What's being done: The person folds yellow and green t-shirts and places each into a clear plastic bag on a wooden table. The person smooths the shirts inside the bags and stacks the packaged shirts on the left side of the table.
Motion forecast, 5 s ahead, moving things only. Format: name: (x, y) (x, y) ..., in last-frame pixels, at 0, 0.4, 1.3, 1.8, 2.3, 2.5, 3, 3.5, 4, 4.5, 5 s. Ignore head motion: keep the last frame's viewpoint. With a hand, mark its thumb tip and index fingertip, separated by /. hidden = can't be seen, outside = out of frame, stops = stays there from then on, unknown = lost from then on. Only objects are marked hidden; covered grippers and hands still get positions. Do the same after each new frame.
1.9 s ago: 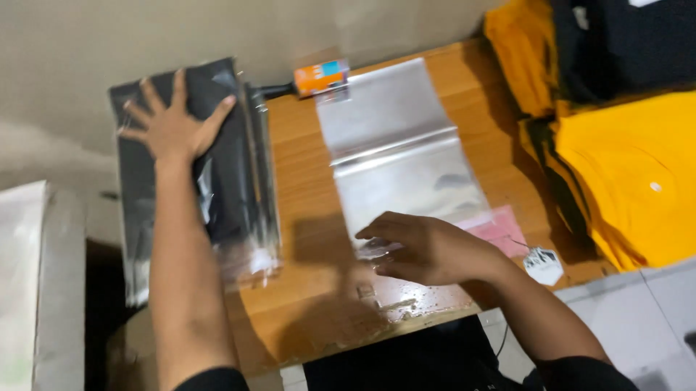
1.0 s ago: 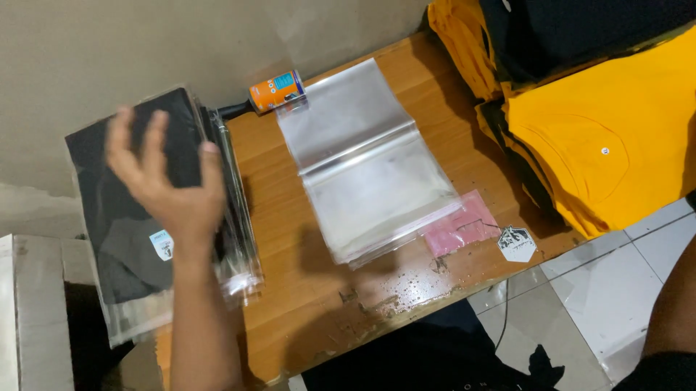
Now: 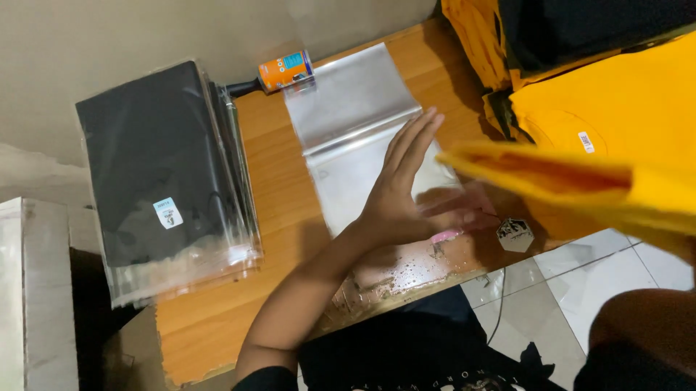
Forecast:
yellow t-shirt with small round sticker: (495, 178) (418, 210) (397, 210) (399, 210) (397, 210) (396, 210) (391, 211) (389, 215) (407, 221) (411, 220) (399, 232)
left hand: (471, 216)/(442, 121) (374, 245)/(375, 240) (354, 223)/(343, 214) (361, 196)/(358, 187) (356, 200)/(352, 183) (354, 199)/(350, 182) (350, 198)/(345, 177) (383, 213)/(361, 161) (414, 240)/(388, 173) (407, 202)/(391, 160) (384, 151)/(360, 135)

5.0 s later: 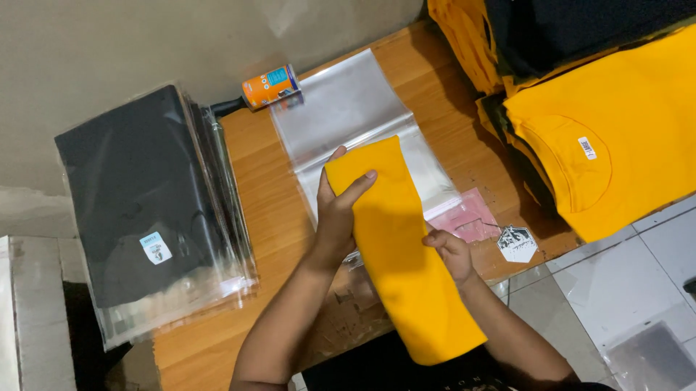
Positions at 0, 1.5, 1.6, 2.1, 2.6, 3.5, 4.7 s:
yellow t-shirt with small round sticker: (398, 250) (488, 255) (485, 260) (460, 276) (445, 288) (421, 257) (403, 270)
clear plastic bag: (350, 135) (362, 167) (360, 165) (368, 165) (376, 178) (386, 195) (403, 266)
left hand: (377, 172)/(351, 152) (372, 204)/(373, 207) (368, 193)/(370, 199) (374, 181)/(375, 171) (379, 209)/(368, 163) (394, 221)/(415, 199) (400, 284)/(312, 235)
right hand: (429, 240)/(405, 217) (496, 235)/(477, 225) (489, 242)/(470, 228) (464, 258)/(443, 232) (449, 267)/(431, 240) (416, 236)/(405, 215) (397, 255)/(389, 226)

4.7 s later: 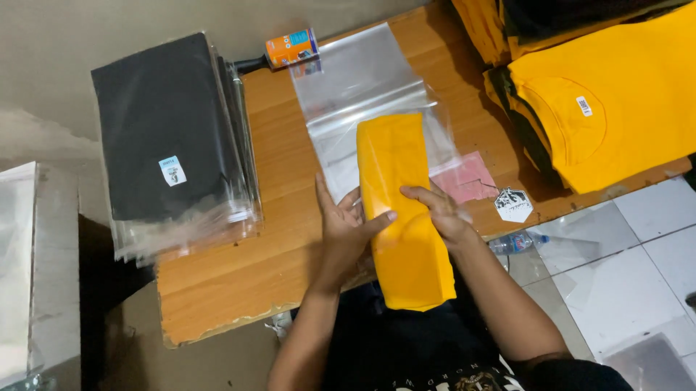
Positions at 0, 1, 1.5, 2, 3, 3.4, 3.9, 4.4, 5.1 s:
yellow t-shirt with small round sticker: (401, 212) (423, 245) (417, 247) (400, 226) (409, 216) (409, 214) (407, 210) stops
clear plastic bag: (400, 190) (419, 250) (412, 230) (398, 203) (395, 200) stops
left hand: (397, 219)/(317, 177) (373, 294)/(374, 263) (369, 231)/(366, 241) (349, 187)/(351, 194) (353, 192)/(354, 199) (349, 190)/(351, 199) (336, 191)/(339, 197) stops
right hand: (396, 194)/(391, 172) (430, 224)/(408, 212) (415, 225)/(399, 193) (382, 212)/(371, 165) (378, 226)/(403, 177) (385, 221)/(410, 169) (388, 213)/(375, 202) (396, 213)/(383, 187) (358, 208)/(338, 177)

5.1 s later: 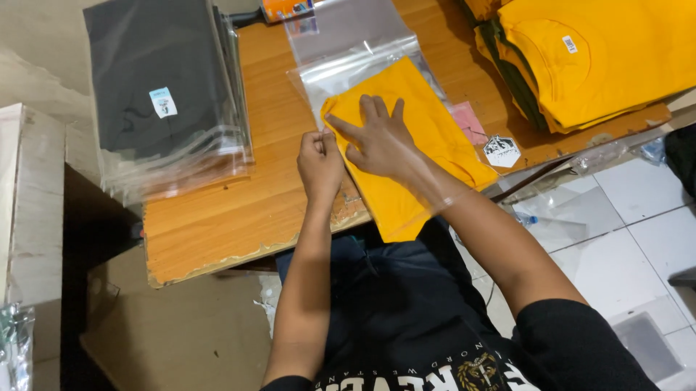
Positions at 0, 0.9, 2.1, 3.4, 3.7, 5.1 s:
yellow t-shirt with small round sticker: (405, 149) (400, 143) (395, 144) (395, 155) (391, 155) (370, 46)
clear plastic bag: (386, 137) (388, 135) (386, 134) (392, 145) (389, 148) (370, 46)
left hand: (327, 131)/(330, 138) (319, 134)/(308, 128) (352, 147)/(343, 127) (340, 225)/(346, 219) (342, 227)/(346, 223) outside
right hand: (351, 147)/(331, 115) (336, 139)/(319, 109) (376, 211)/(394, 157) (478, 191)/(472, 188) (466, 175)/(462, 179) unknown

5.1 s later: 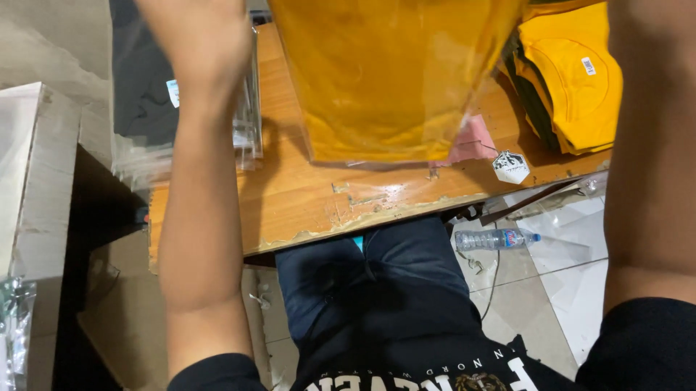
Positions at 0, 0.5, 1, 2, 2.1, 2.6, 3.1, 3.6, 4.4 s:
yellow t-shirt with small round sticker: (389, 60) (380, 83) (380, 134) (178, 45) (175, 45) (146, 36) (158, 43) (166, 42) (166, 42)
clear plastic bag: (389, 60) (380, 83) (383, 152) (183, 66) (180, 65) (153, 57) (167, 65) stops
left hand: outside (278, 90)/(278, 104) (335, 169)/(313, 153) (129, 73)/(105, 55) (128, 77)/(105, 62) (182, 35)/(100, 6) (197, 55)/(137, 37) (202, 59)/(143, 39) (205, 59)/(142, 44)

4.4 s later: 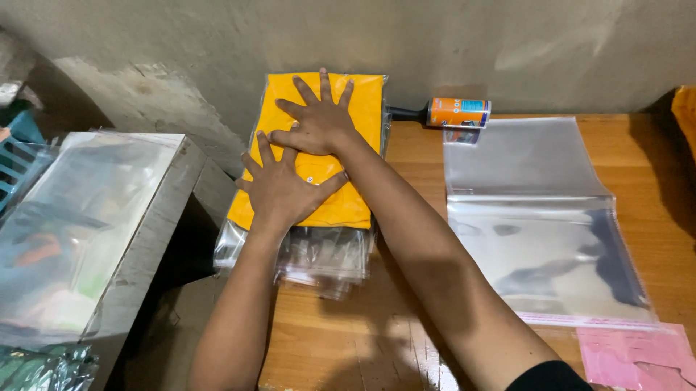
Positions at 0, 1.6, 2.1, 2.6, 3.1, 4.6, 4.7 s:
left hand: (347, 171)/(287, 136) (332, 175)/(258, 116) (358, 259)/(327, 222) outside/(533, 330) (540, 364)/(541, 345) outside/(495, 381) outside

